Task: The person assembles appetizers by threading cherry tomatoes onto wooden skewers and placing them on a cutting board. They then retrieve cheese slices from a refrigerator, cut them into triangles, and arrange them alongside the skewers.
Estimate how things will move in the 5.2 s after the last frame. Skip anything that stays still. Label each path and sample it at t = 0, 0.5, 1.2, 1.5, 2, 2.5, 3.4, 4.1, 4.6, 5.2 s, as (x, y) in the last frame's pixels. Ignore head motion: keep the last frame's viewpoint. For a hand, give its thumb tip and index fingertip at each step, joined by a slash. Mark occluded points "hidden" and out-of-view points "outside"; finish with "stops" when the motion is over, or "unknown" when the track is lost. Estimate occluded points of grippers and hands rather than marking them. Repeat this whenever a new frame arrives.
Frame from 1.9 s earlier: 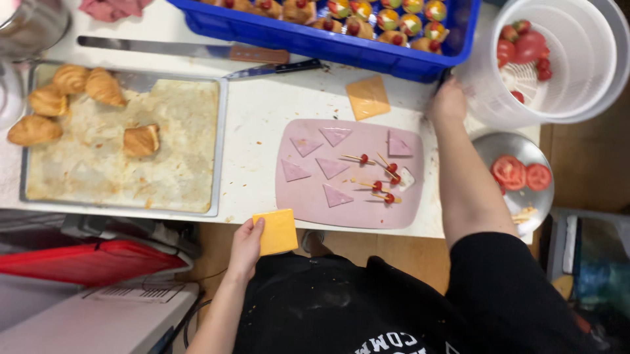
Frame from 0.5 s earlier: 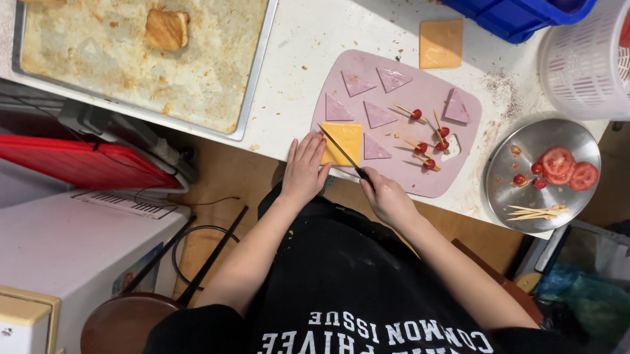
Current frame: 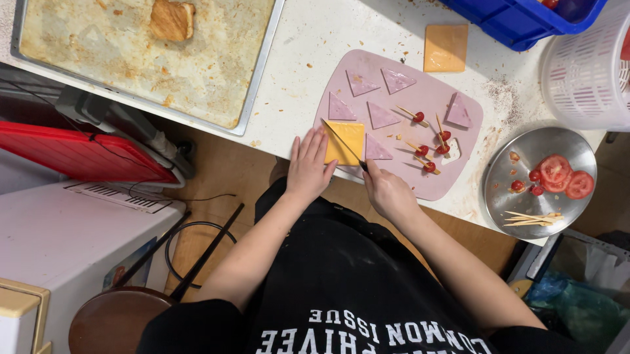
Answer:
wrapped yellow cheese slice: (344, 143) (342, 143) (335, 146) (339, 139) (336, 153) (337, 144) (339, 142) (339, 141) (332, 142) (329, 147)
small black-handled knife: (351, 152) (355, 159) (380, 191) (406, 209) (407, 195) (375, 175) (348, 154) (357, 175) (374, 201) (463, 190)
left hand: (336, 162)/(324, 134) (344, 157)/(319, 128) (342, 156)/(317, 127) (341, 157)/(324, 124) (339, 179)/(332, 146) (346, 173)/(327, 141) (341, 162)/(320, 130) (344, 158)/(320, 126) (342, 156)/(318, 122) (321, 168)/(333, 150)
right hand: (365, 175)/(369, 165) (368, 183)/(377, 180) (393, 215)/(402, 212) (411, 232)/(415, 227) (401, 220)/(399, 213) (376, 197)/(379, 193) (354, 171)/(364, 173) (363, 189)/(374, 193) (384, 217)/(393, 220) (451, 211)/(466, 200)

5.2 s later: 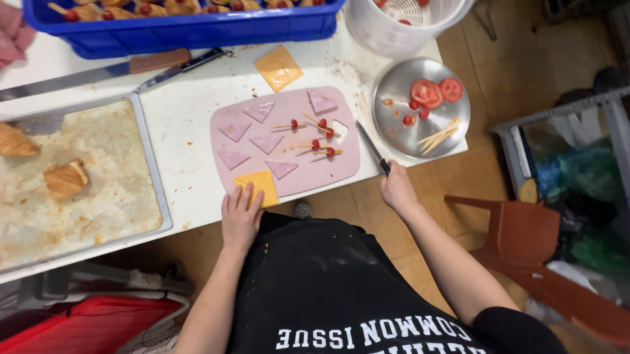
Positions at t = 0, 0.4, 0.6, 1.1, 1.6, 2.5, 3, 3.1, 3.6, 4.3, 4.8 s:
wrapped yellow cheese slice: (256, 190) (258, 189) (266, 178) (231, 162) (190, 153) (230, 155) (229, 166) (237, 177) (260, 193) (260, 159) (255, 163)
small black-handled knife: (375, 152) (362, 120) stops
left hand: (262, 210)/(260, 190) (248, 188)/(253, 181) (249, 181)/(256, 171) (212, 176)/(214, 154) (195, 163)/(191, 146) (222, 173)/(209, 147) (229, 178)/(226, 169) (231, 186)/(231, 175) (254, 203)/(251, 197) (233, 189)/(227, 185) (235, 174)/(233, 179)
right hand: (384, 174)/(390, 157) (335, 161)/(334, 148) (290, 169)/(277, 163) (256, 155)/(248, 141) (235, 158)/(240, 136) (258, 168)/(239, 171) (246, 169)/(242, 157) (248, 168)/(244, 163) (261, 180)/(255, 189) (276, 145)/(268, 144) (265, 168)/(265, 155)

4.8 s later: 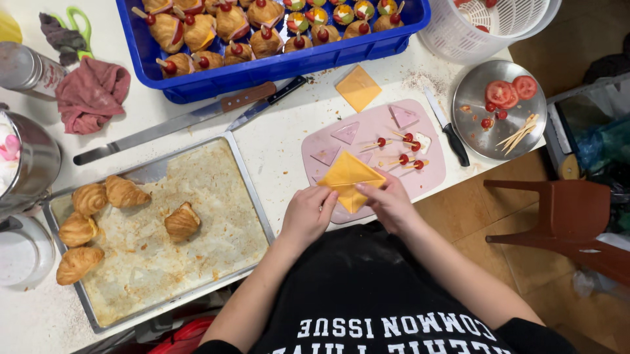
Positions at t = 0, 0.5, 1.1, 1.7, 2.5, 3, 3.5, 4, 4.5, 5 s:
wrapped yellow cheese slice: (350, 181) (358, 199) (359, 203) (345, 200) (345, 199) (346, 193) (360, 198) (354, 206) (351, 196) (334, 188)
left hand: (335, 194)/(331, 199) (327, 189)/(325, 198) (335, 187)/(342, 200) (347, 193)/(351, 205) (337, 190)/(337, 195) (316, 187)/(319, 194) (280, 186)/(287, 192) (272, 189)/(276, 176) (303, 207)/(354, 196) (320, 185)/(330, 179)
right hand: (362, 185)/(355, 171) (362, 185)/(357, 184) (379, 175)/(356, 176) (358, 188)/(337, 187) (351, 202)/(342, 190) (357, 200)/(345, 191) (374, 201)/(364, 193) (371, 207)/(362, 199) (366, 194)/(357, 183) (367, 187)/(360, 172)

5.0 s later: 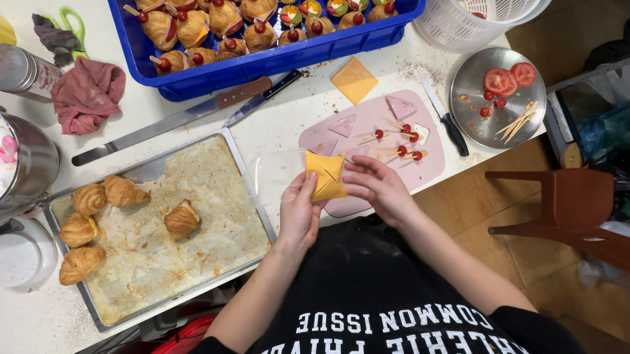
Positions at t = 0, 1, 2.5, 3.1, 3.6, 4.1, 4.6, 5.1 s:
wrapped yellow cheese slice: (325, 176) (328, 185) (275, 196) (278, 196) (283, 197) (286, 196) stops
yellow cheese triangle: hidden hidden (343, 159) (370, 188) (379, 187) (374, 178) stops
left hand: (310, 173)/(320, 167) (317, 182)/(322, 175) (264, 195)/(269, 189) (269, 192)/(275, 186) (275, 193)/(280, 188) (278, 191)/(285, 186) stops
right hand: (357, 174)/(352, 160) (346, 186)/(343, 182) (348, 169)/(350, 166) (374, 190)/(378, 186) (384, 189)/(384, 186) (378, 190)/(378, 185) (376, 196)/(379, 186) (373, 210)/(375, 188)

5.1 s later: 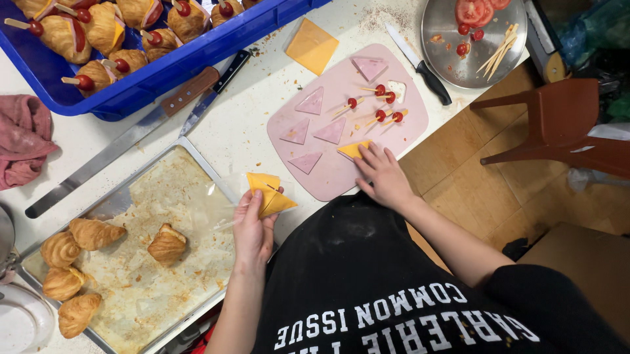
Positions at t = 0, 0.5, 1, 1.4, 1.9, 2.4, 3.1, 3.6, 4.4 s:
pink ham triangle: (306, 161) (306, 161) (306, 161) (306, 161) (305, 163) (298, 175) stops
pink ham triangle: (332, 131) (332, 131) (332, 131) (332, 131) (332, 131) (332, 131) (329, 134) (329, 147) hidden
left hand: (256, 193)/(262, 186) (261, 193)/(267, 186) (261, 194)/(267, 187) (262, 193)/(267, 187) (253, 194)/(258, 188) (246, 200)/(252, 194) stops
right hand: (360, 179)/(358, 157) (362, 175)/(360, 151) (359, 179)/(348, 154) (360, 179)/(350, 154) (318, 175)/(311, 151) (325, 162)/(321, 146) (330, 133)/(331, 124) (326, 135)/(330, 128) (310, 134)/(313, 149)

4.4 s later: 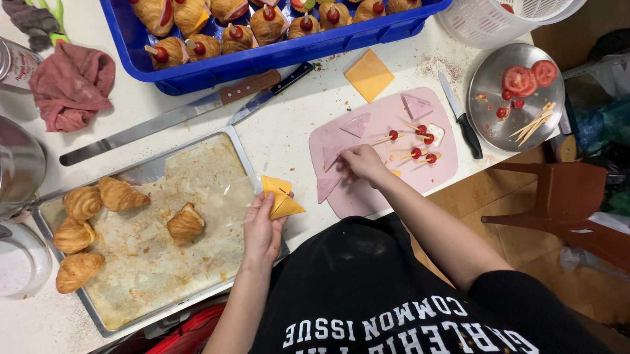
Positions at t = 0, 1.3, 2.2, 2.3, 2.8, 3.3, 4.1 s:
wrapped yellow cheese slice: (281, 197) (281, 194) (291, 190) (297, 189) (308, 190) (311, 198) (315, 205)
left hand: (269, 195)/(274, 192) (269, 190)/(275, 187) (273, 188)/(285, 179) (278, 190)/(289, 178) (290, 194)/(298, 181) (294, 198)/(302, 185) (302, 200)/(311, 189)
right hand: (341, 152)/(339, 167) (358, 135)/(359, 132) (357, 129)/(363, 119) (353, 148)/(367, 148) (348, 177)/(353, 166) (344, 205)/(335, 179) (337, 202)/(332, 193)

